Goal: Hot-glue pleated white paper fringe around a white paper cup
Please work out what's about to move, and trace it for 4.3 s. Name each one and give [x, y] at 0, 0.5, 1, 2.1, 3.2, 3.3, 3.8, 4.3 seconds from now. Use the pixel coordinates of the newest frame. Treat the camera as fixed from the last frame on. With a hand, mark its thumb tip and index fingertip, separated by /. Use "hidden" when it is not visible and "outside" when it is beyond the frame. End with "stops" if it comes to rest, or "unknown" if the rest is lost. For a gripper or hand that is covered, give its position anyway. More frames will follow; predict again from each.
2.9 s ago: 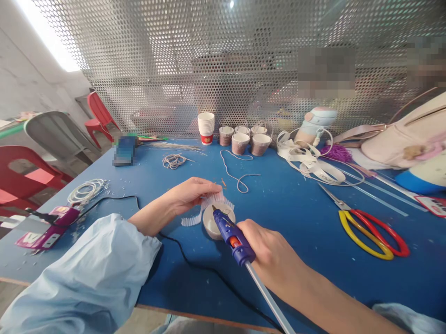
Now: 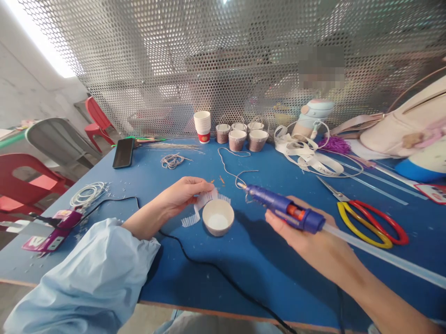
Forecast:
blue hot glue gun: [284, 209] [289, 189] stops
left hand: [217, 186]/[215, 194] [208, 199]/[202, 206] [206, 201]/[202, 206] [202, 200]/[200, 204] [208, 206]/[203, 209] stops
right hand: [269, 213]/[276, 219] [281, 194]/[285, 196] [263, 212]/[263, 209] [224, 206]/[218, 207] [219, 204]/[222, 209] [219, 203]/[221, 208] [224, 208]/[223, 210] [215, 202]/[219, 210]

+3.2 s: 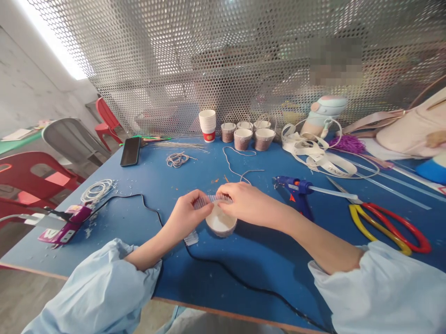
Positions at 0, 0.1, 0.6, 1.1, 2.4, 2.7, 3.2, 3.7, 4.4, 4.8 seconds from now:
left hand: [211, 205]/[207, 208] [211, 206]/[208, 207] [210, 209]/[209, 207] [210, 208]/[210, 206] [202, 188]/[206, 203] [206, 192]/[206, 206] [206, 204]/[207, 215] [212, 216]/[208, 219] [211, 214]/[210, 216] [202, 214]/[203, 207]
right hand: [223, 203]/[226, 208] [223, 203]/[225, 208] [228, 208]/[227, 210] [219, 201]/[222, 210] [281, 226]/[286, 241] [284, 222]/[284, 234] [250, 202]/[258, 205] [235, 208]/[239, 202] [300, 218]/[317, 227] [282, 193]/[287, 196]

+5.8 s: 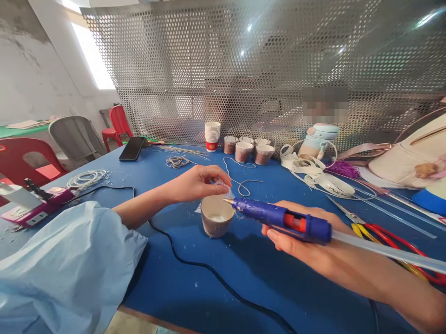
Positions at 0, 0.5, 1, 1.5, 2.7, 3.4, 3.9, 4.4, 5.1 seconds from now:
blue hot glue gun: [282, 207] [242, 222] [240, 220] [240, 229] [240, 225] [239, 229] [246, 229] [298, 197] [297, 200]
white paper cup with brown wrapping: [217, 215] [220, 222] [221, 222] [220, 222] [221, 222] [221, 223] [224, 224] stops
left hand: [228, 191]/[230, 191] [228, 191]/[231, 190] [225, 192]/[227, 191] [226, 191]/[226, 191] [226, 191]/[226, 190] [226, 191]/[226, 191] [225, 193]/[226, 191] [216, 198]/[221, 190] [204, 202]/[215, 204]

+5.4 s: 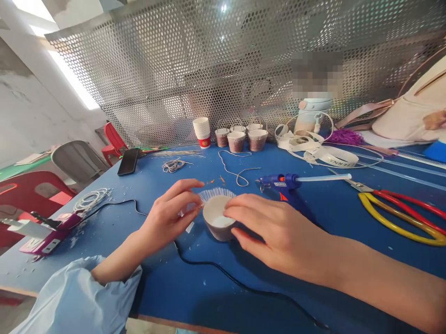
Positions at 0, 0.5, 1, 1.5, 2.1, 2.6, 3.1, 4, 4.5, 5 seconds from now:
white paper cup with brown wrapping: [221, 218] [220, 216] [219, 217] [218, 215] [220, 219] [218, 221] [219, 222] [218, 222] [215, 225] [218, 228]
pleated white paper fringe: [204, 196] [206, 194] [206, 195] [206, 193] [209, 195] [207, 196] [199, 203] [199, 204] [199, 201] [204, 200]
left hand: [197, 203]/[200, 207] [199, 202]/[211, 200] [197, 206]/[209, 203] [198, 209]/[211, 208] [198, 208]/[210, 209] [193, 207]/[210, 197] [203, 211]/[204, 199] [200, 211]/[204, 202] [211, 201]/[203, 205] [212, 204]/[204, 207]
right hand: [239, 223]/[227, 222] [235, 224]/[227, 230] [236, 226]/[226, 231] [233, 226]/[225, 222] [211, 207]/[207, 207] [212, 202]/[214, 205] [215, 202]/[211, 205] [213, 202]/[213, 206] [211, 202]/[214, 207] [216, 210]/[214, 207]

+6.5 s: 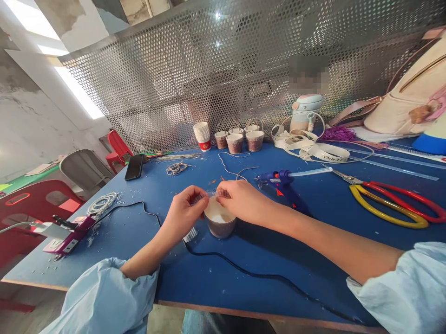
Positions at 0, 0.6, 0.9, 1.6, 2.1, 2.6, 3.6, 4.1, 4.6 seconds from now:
blue hot glue gun: [280, 183] [280, 183] [280, 183] [279, 184] [278, 183] [277, 182] [240, 178] [235, 180] [231, 183]
left hand: [210, 198]/[207, 201] [210, 199]/[208, 201] [211, 195]/[208, 201] [200, 191]/[204, 199] [219, 196]/[219, 198] [221, 190]/[216, 195] [220, 186]/[219, 196] [211, 198]/[209, 198] [210, 198]/[210, 198]
right hand: [221, 197]/[221, 203] [217, 201]/[216, 205] [231, 179]/[229, 179] [287, 200]/[291, 199] [272, 197]/[276, 195] [272, 196]/[278, 195] [231, 191]/[236, 189] [229, 191]/[233, 190] [227, 194]/[229, 191]

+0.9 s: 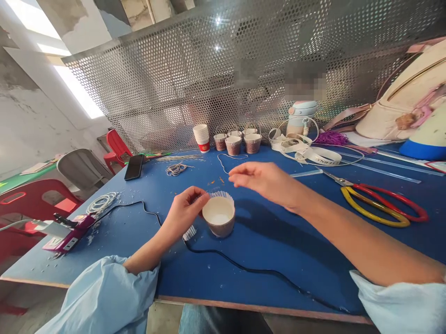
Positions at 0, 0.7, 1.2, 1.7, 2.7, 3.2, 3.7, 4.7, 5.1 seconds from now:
blue hot glue gun: [275, 183] [275, 185] [274, 184] [273, 183] [238, 179] [233, 180] [229, 183] [245, 195] [234, 203]
pleated white paper fringe: [209, 197] [203, 199] [207, 195] [209, 192] [213, 193] [209, 193] [211, 193] [198, 200] [200, 193]
left hand: [210, 194]/[208, 201] [200, 190]/[203, 198] [218, 196]/[218, 197] [220, 190]/[215, 194] [220, 186]/[218, 196] [210, 197]/[208, 198] [209, 198]/[209, 198] [202, 202]/[209, 196] [206, 194]/[211, 196]
right hand: [230, 180]/[228, 180] [282, 200]/[286, 199] [268, 197]/[272, 196] [268, 196]/[274, 195] [230, 191]/[234, 189] [228, 191]/[232, 190] [226, 194]/[228, 191] [239, 214]/[238, 210] [237, 214]/[242, 218]

